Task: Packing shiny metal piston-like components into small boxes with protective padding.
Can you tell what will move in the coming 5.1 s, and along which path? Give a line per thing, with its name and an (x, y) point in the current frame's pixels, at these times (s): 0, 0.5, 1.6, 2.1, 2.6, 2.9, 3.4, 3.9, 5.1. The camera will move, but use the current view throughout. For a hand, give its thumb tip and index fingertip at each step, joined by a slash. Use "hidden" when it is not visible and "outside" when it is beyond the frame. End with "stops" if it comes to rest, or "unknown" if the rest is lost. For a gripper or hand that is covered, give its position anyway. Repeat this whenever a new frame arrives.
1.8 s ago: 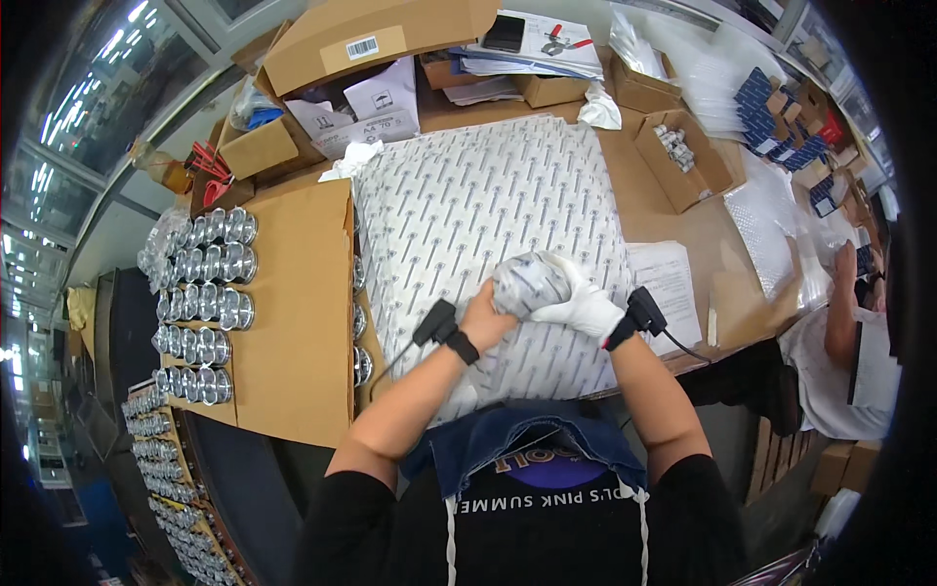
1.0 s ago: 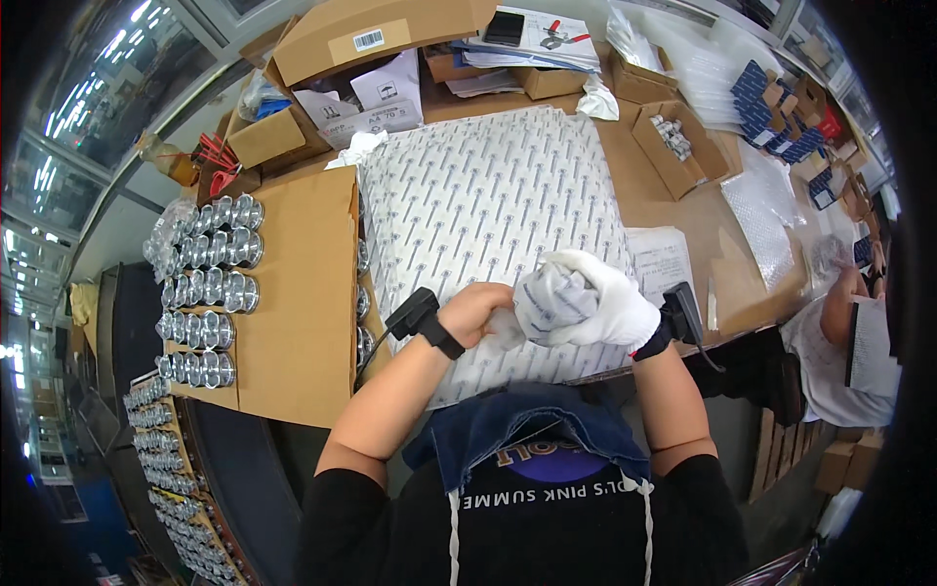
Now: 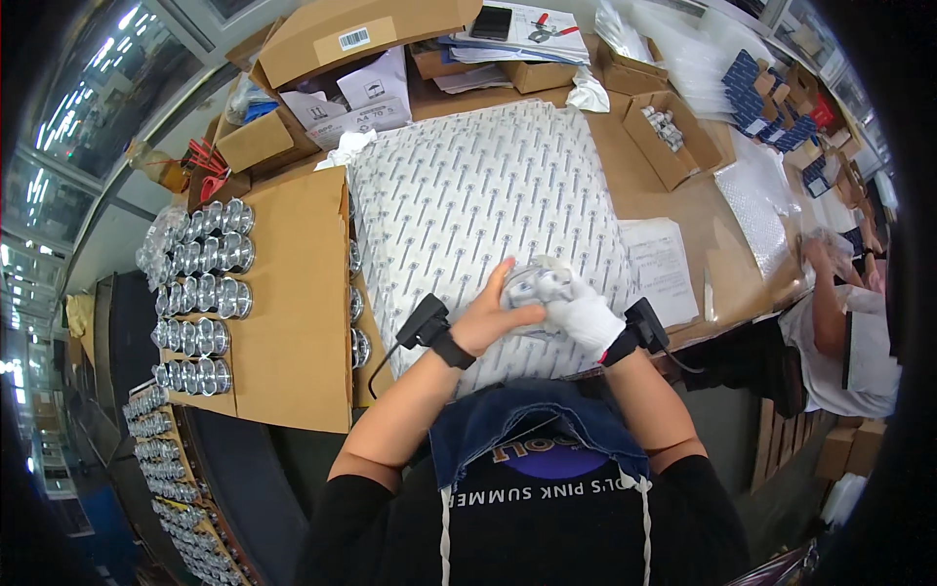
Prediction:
paper-wrapped piston: (536, 294) (547, 306) (686, 238) (683, 237) hidden hidden hidden hidden hidden
shiny metal piston: (192, 377) (192, 377) (192, 377) (192, 377) (192, 377) (192, 377) (192, 377) (200, 373) (298, 271)
shiny metal piston: (214, 377) (214, 377) (214, 377) (214, 377) (214, 377) (214, 377) (214, 377) (233, 364) (284, 236)
left hand: (532, 306)/(523, 271) (545, 317)/(527, 286) (501, 379)/(485, 329) (500, 373)/(488, 323) (499, 367)/(480, 321) (407, 399)/(384, 381) (329, 428)/(313, 418) (320, 485)/(306, 480) (322, 479)/(307, 472)
right hand: (539, 306)/(540, 258) (572, 309)/(565, 274) (675, 146)/(672, 142) (699, 232)/(697, 196) (678, 222)/(697, 183) (674, 201)/(686, 152) (236, 351)/(210, 356) (217, 370)/(218, 369) (181, 319)/(176, 319)

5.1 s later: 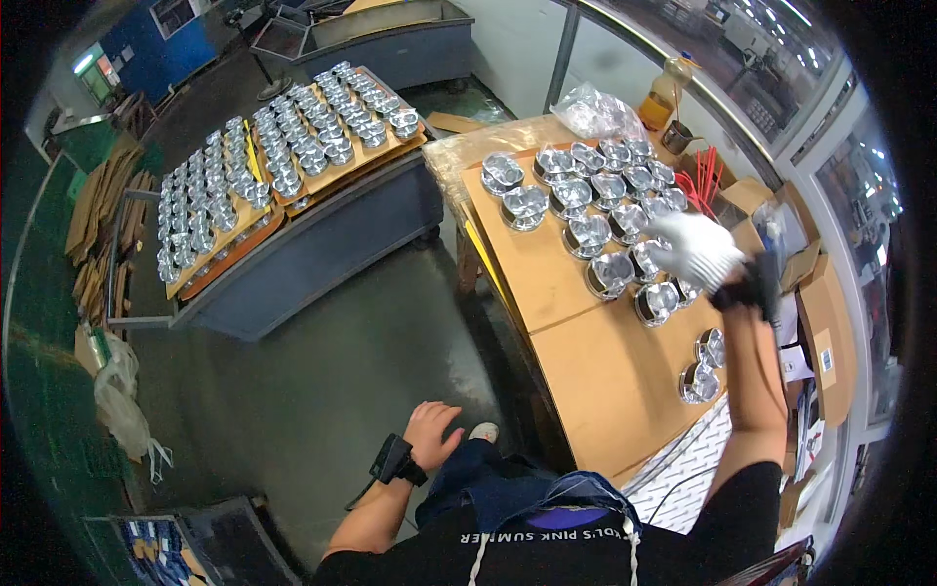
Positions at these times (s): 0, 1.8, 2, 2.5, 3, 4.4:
shiny metal piston: (501, 173) (684, 535) (683, 548) (676, 548) (680, 549) (682, 521)
printed wrapping paper sheet: (685, 469) (685, 469) (685, 469) (685, 469) (680, 482) (640, 497)
left hand: (461, 433)/(459, 410) (592, 521)/(611, 508) (602, 556)/(631, 547) (611, 547)/(617, 543) (620, 549)/(627, 546) (693, 519)/(700, 486)
right hand: (663, 260)/(652, 243) (683, 533)/(686, 521) (684, 548)/(693, 535) (685, 576)/(698, 564) (677, 554)/(671, 551) (669, 536)/(703, 516)

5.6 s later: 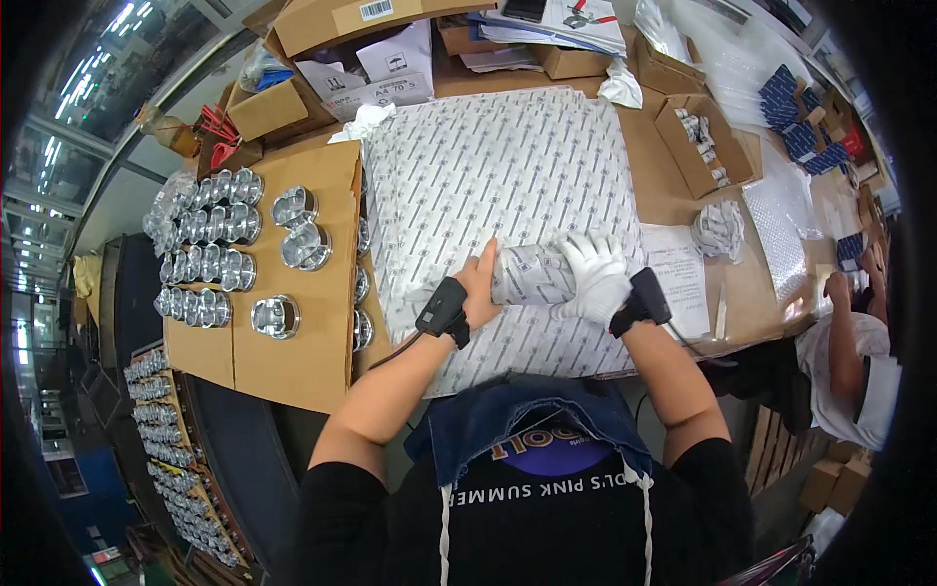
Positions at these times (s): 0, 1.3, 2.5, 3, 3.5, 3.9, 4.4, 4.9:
shiny metal piston: (533, 274) (567, 295) (507, 293) (648, 272) (664, 237) stops
printed wrapping paper sheet: (533, 274) (561, 293) (509, 285) (648, 270) (663, 237) stops
left hand: (502, 307)/(493, 239) (513, 327)/(518, 295) (507, 308)/(494, 286) (494, 325)/(489, 305) (465, 331)/(459, 314) (432, 356)/(423, 338) (434, 368)/(422, 353) (453, 349)/(446, 330)
right hand: (555, 305)/(558, 244) (578, 311)/(579, 244) (509, 291)/(495, 252) (679, 241)/(667, 236) (668, 239)/(683, 215) (727, 149)/(735, 146) (706, 142)/(712, 146) (681, 225)/(678, 202)

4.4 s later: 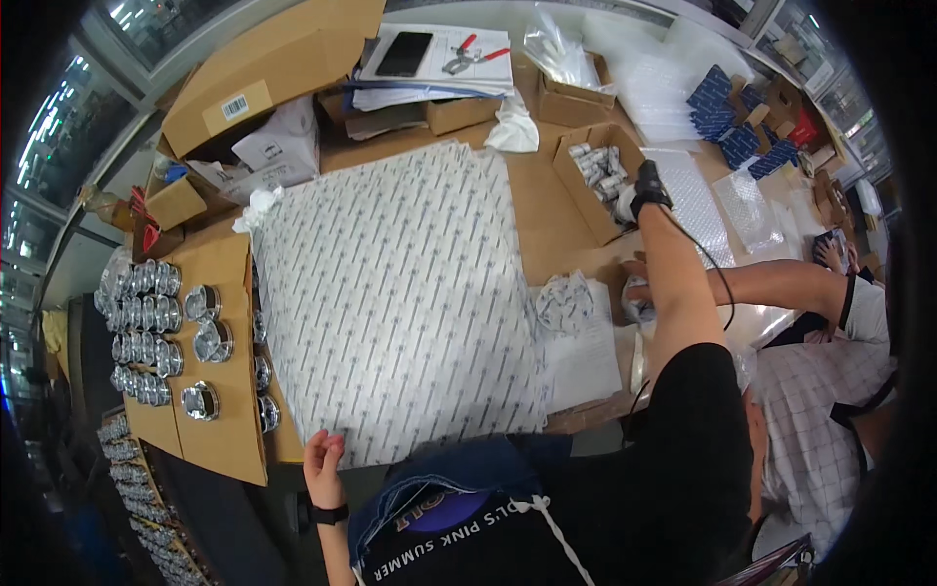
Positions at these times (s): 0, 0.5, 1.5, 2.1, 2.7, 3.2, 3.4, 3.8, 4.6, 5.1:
shiny metal piston: (564, 305) (564, 305) (555, 299) (618, 273) (614, 284) hidden hidden hidden hidden hidden
printed wrapping paper sheet: (564, 305) (564, 305) (555, 299) (618, 273) (614, 284) hidden hidden hidden hidden hidden
left hand: (334, 446)/(324, 432) (347, 430)/(341, 412) (350, 428)/(344, 408) (330, 463)/(320, 443) (353, 517)/(340, 501) outside/(334, 578) outside outside outside outside
right hand: (615, 176)/(624, 179) (570, 290)/(564, 265) (542, 297)/(561, 275) (600, 276)/(621, 258) (705, 287)/(708, 262) outside unknown

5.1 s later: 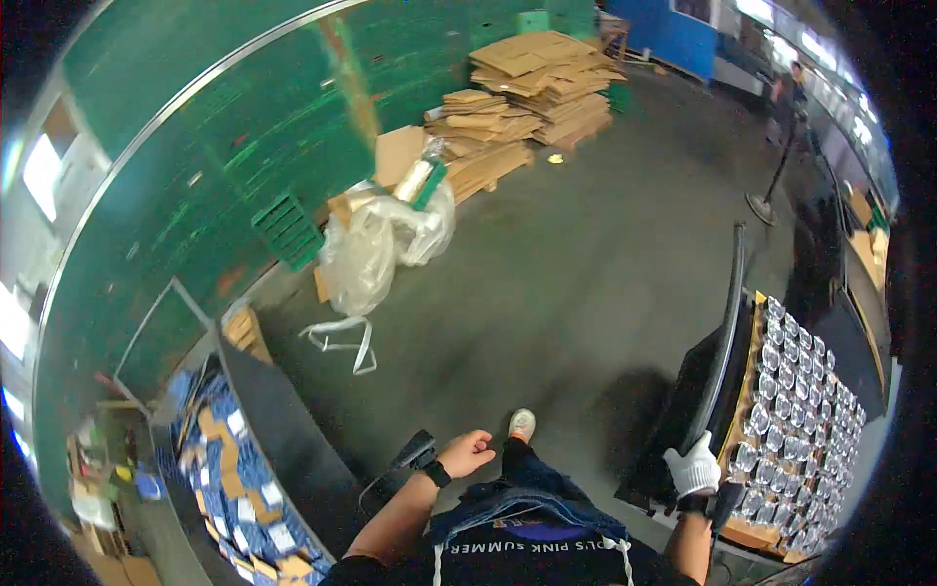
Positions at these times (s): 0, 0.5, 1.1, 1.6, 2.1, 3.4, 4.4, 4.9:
left hand: (493, 456)/(486, 440) (537, 300)/(534, 295) (607, 178)/(612, 180) (582, 133)/(577, 133) (634, 100)/(633, 100) (689, 97)/(692, 100) (687, 105)/(689, 109) (704, 124)/(709, 131)
right hand: (669, 456)/(707, 434) (688, 426)/(708, 439) (664, 190)/(674, 207) (665, 113)/(671, 121) (681, 102)/(686, 112) (715, 94)/(717, 102) unknown

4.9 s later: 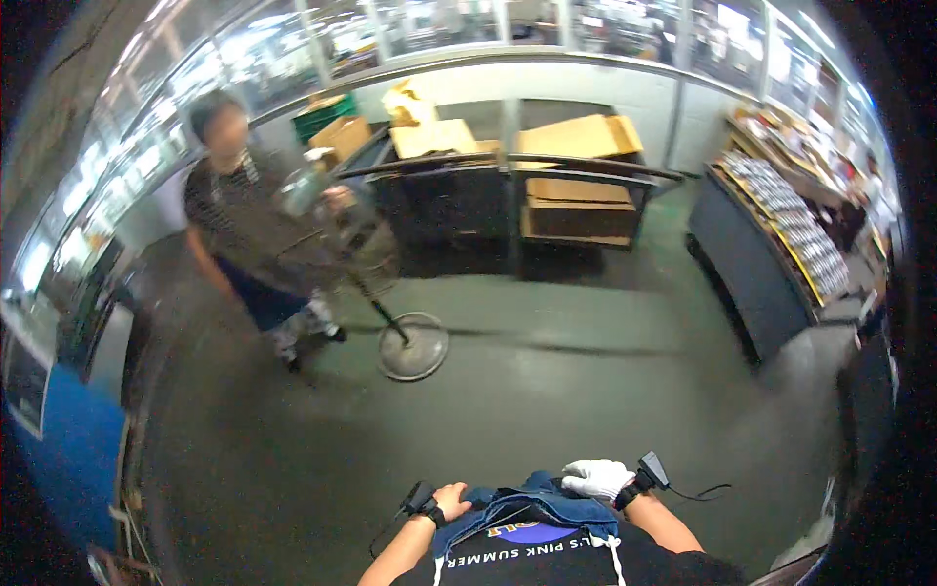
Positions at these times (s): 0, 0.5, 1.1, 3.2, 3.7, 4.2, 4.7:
left hand: (471, 505)/(464, 487) (551, 445)/(553, 431) (672, 384)/(674, 378) (841, 357)/(835, 354) (853, 346)/(848, 343) (853, 312)/(847, 310) (846, 294)/(839, 295)
right hand: (566, 484)/(570, 472) (641, 451)/(638, 450) (731, 447)/(725, 454) (872, 353)/(870, 352) (875, 365)/(874, 370) (878, 326)/(877, 329) (875, 315)/(874, 323)

